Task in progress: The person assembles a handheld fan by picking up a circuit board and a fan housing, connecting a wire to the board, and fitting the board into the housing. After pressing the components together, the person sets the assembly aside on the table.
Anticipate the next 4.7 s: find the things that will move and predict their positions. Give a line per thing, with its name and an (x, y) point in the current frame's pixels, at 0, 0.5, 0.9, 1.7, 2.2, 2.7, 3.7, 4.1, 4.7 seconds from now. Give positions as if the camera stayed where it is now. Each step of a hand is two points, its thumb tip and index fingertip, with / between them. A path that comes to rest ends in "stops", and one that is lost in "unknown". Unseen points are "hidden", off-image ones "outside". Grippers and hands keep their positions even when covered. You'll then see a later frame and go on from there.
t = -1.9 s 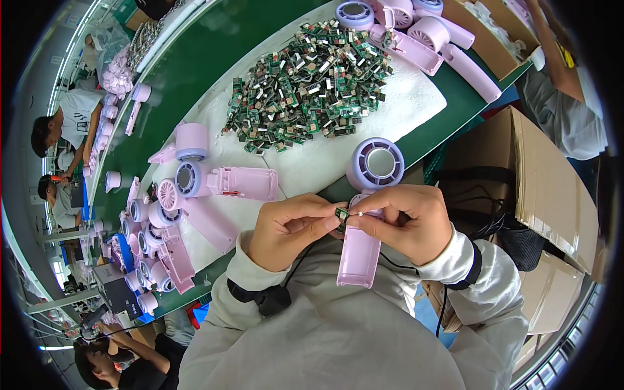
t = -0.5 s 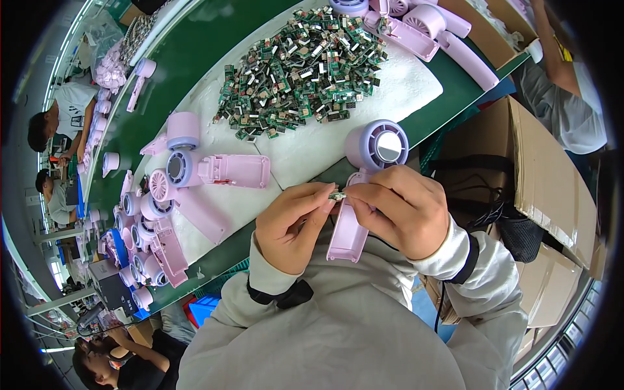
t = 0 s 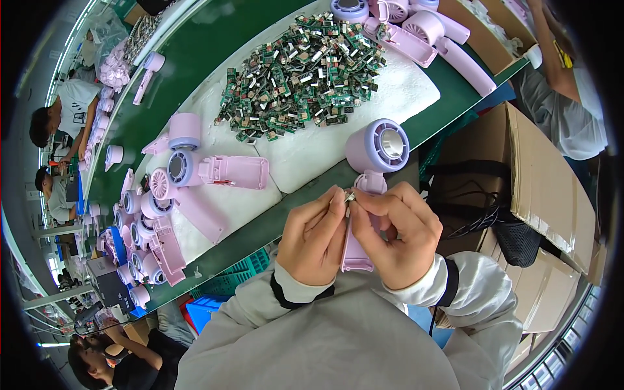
pink handheld fan housing: (368, 195) (359, 241) (163, 113) (203, 19) stops
pink handheld fan housing: (148, 76) (148, 76) (148, 76) (148, 76) (121, 39) hidden (375, 161) (378, 169) (388, 167)
small green circuit board: (349, 197) (333, 243) (141, 91) (222, 22) stops
left hand: (336, 211)/(340, 189) (336, 308)/(344, 221) (75, 136)/(133, 65) (153, 68)/(137, 67) (154, 49)/(152, 66) (115, 61)/(116, 70) (354, 242)/(346, 204) (357, 215)/(344, 198) (360, 189)/(348, 181)
right hand: (357, 210)/(359, 197) (346, 264)/(348, 249) (338, 238)/(340, 220) (313, 192)/(313, 181) (306, 193)/(303, 181) (346, 212)/(338, 193) (390, 179)/(417, 107) (399, 186)/(407, 141) (381, 186)/(374, 160)

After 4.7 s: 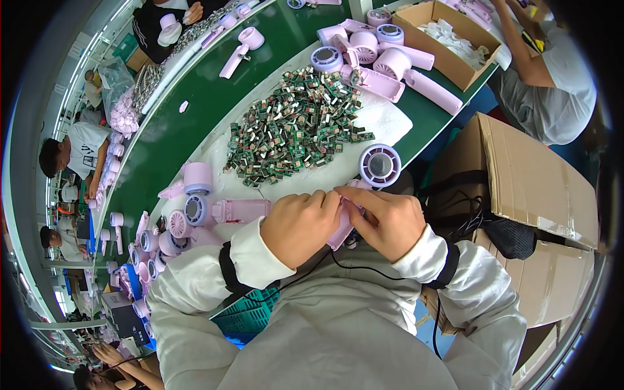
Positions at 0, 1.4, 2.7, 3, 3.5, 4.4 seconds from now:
pink handheld fan housing: (359, 195) (386, 190) (348, 188) (333, 199) (323, 201) (332, 204)
small green circuit board: hidden (323, 188) (328, 206) (323, 216) (314, 209) (322, 215)
left hand: (339, 215)/(328, 210) (314, 196)/(322, 182) (322, 218)/(326, 200) (315, 229)/(319, 210) (308, 220)/(311, 202) (314, 224)/(318, 208)
right hand: (353, 210)/(344, 191) (364, 208)/(362, 200) (345, 209)/(341, 201) (335, 217)/(330, 207) (330, 225)/(316, 219) (340, 221)/(335, 211)

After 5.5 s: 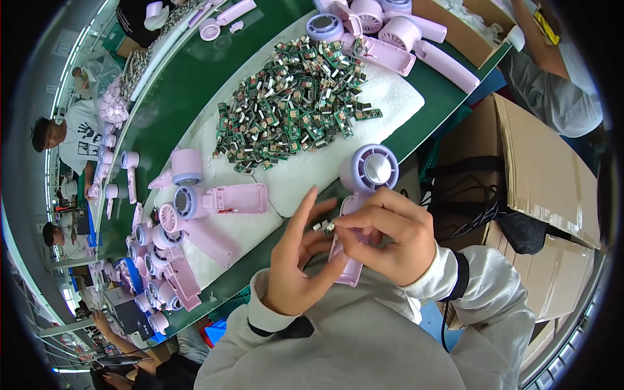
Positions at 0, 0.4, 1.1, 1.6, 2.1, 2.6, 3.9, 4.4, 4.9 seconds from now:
pink handheld fan housing: (359, 211) (245, 239) (136, 46) stops
pink handheld fan housing: (220, 200) (220, 200) (220, 200) (219, 199) (311, 238) (363, 181) (361, 186) (358, 184) (358, 192)
small green circuit board: (324, 226) (195, 221) hidden hidden hidden hidden hidden hidden hidden
left hand: (338, 251)/(322, 202) (168, 250)/(213, 197) (173, 120)/(177, 104) (195, 222)/(188, 185) (272, 237)/(300, 217) (304, 145)/(303, 120) (335, 257)/(348, 248) (330, 254)/(340, 246) (344, 252)/(356, 241)
right hand: (345, 236)/(342, 221) (349, 254)/(344, 236) (344, 268)/(348, 257) (337, 255)/(345, 248) (328, 279)/(328, 258) (365, 226)/(363, 205) (363, 220)/(338, 198) (347, 217)/(329, 201) (345, 205)/(341, 190)

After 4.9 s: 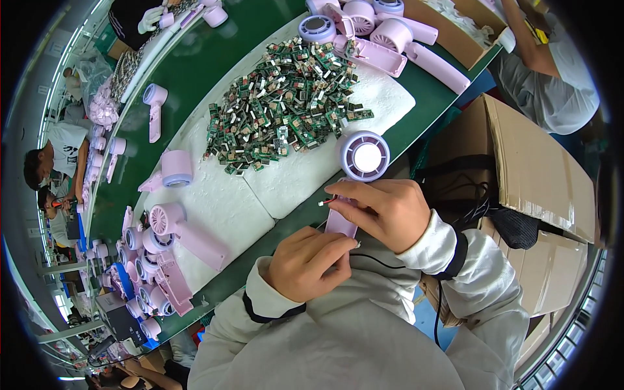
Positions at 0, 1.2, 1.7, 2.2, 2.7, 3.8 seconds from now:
pink handheld fan housing: (351, 193) (353, 208) (356, 213) (353, 213) (345, 220) (345, 217)
small green circuit board: (358, 244) (310, 214) (318, 212) (323, 214) (323, 226) (326, 220)
left hand: (340, 253)/(353, 242) (326, 225)/(310, 206) (321, 227)/(311, 200) (317, 233)/(319, 211) (305, 237)/(308, 218) (308, 232)/(307, 215)
right hand: (340, 206)/(336, 190) (346, 223)/(342, 210) (347, 223)/(349, 212) (342, 224)/(345, 213) (328, 227)/(329, 213) (336, 227)/(327, 217)

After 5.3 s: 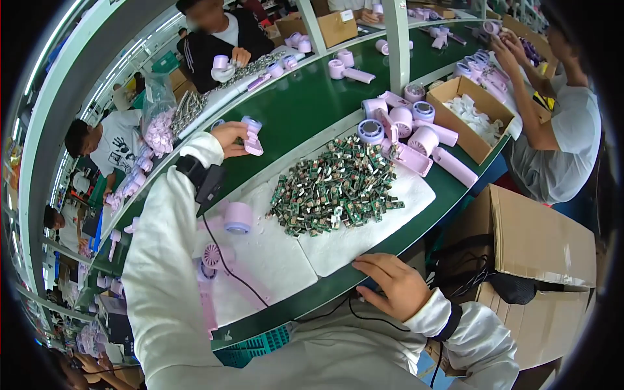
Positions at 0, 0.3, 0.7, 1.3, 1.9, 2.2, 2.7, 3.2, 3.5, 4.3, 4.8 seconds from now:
pink handheld fan housing: (252, 136) (273, 120) stops
pink handheld fan housing: (218, 126) (218, 126) (222, 123) (302, 150) (395, 257) (393, 259) (399, 261) stops
small green circuit board: hidden hidden hidden hidden hidden hidden hidden (349, 211) (349, 226) (353, 263) (372, 265)
left hand: (251, 132)/(255, 126) (227, 126)/(223, 123) (219, 145)/(211, 141) (270, 196)/(258, 177) (372, 279)/(356, 268) (371, 270)/(361, 264) (371, 273)/(360, 270) (348, 221)/(349, 207) (344, 230)/(345, 217) (347, 267)/(352, 253) (366, 272)/(372, 256)
right hand: (362, 287)/(361, 266) (352, 279)/(350, 262) (346, 265)/(344, 250) (370, 276)/(368, 254) (388, 272)/(388, 246) (389, 268)/(386, 253) (390, 268)/(389, 261) (389, 269)/(389, 262) (391, 266)/(391, 259) (388, 269)/(389, 262) (386, 268)/(386, 262)

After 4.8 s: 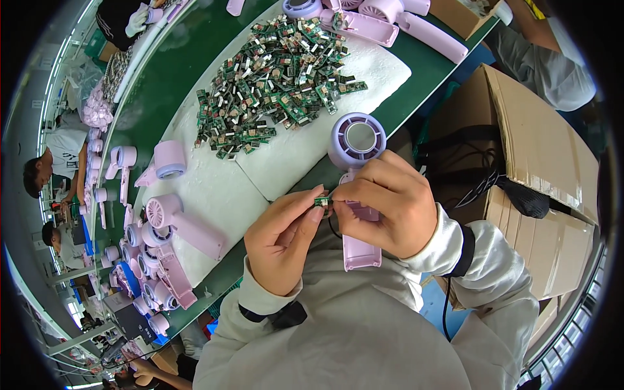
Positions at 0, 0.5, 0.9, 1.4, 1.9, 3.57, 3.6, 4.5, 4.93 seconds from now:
pink handheld fan housing: (359, 190) (358, 191) (344, 190) (334, 197) (338, 199) (125, 147) (128, 113) (148, 32) (148, 32)
pink handheld fan housing: (126, 170) (126, 170) (126, 170) (126, 170) (126, 170) (126, 170) (126, 170) (138, 101) (273, 130)
small green circuit board: (322, 202) (328, 202) (308, 188) (300, 193) (304, 196) (93, 144) (96, 114) hidden hidden
left hand: (315, 215)/(318, 188) (320, 212)/(321, 190) (309, 200)/(300, 175) (299, 208)/(294, 182) (303, 212)/(296, 187) (104, 161)/(136, 134) (97, 120)/(127, 100) (142, 117)/(129, 117) (253, 183)/(230, 133)
right hand: (344, 206)/(341, 198) (346, 212)/(341, 203) (343, 203)/(328, 186) (330, 224)/(318, 211) (335, 221)/(325, 213) (309, 284)/(306, 254) (309, 274)/(307, 245) (322, 241)/(327, 227) (330, 233)/(317, 209)

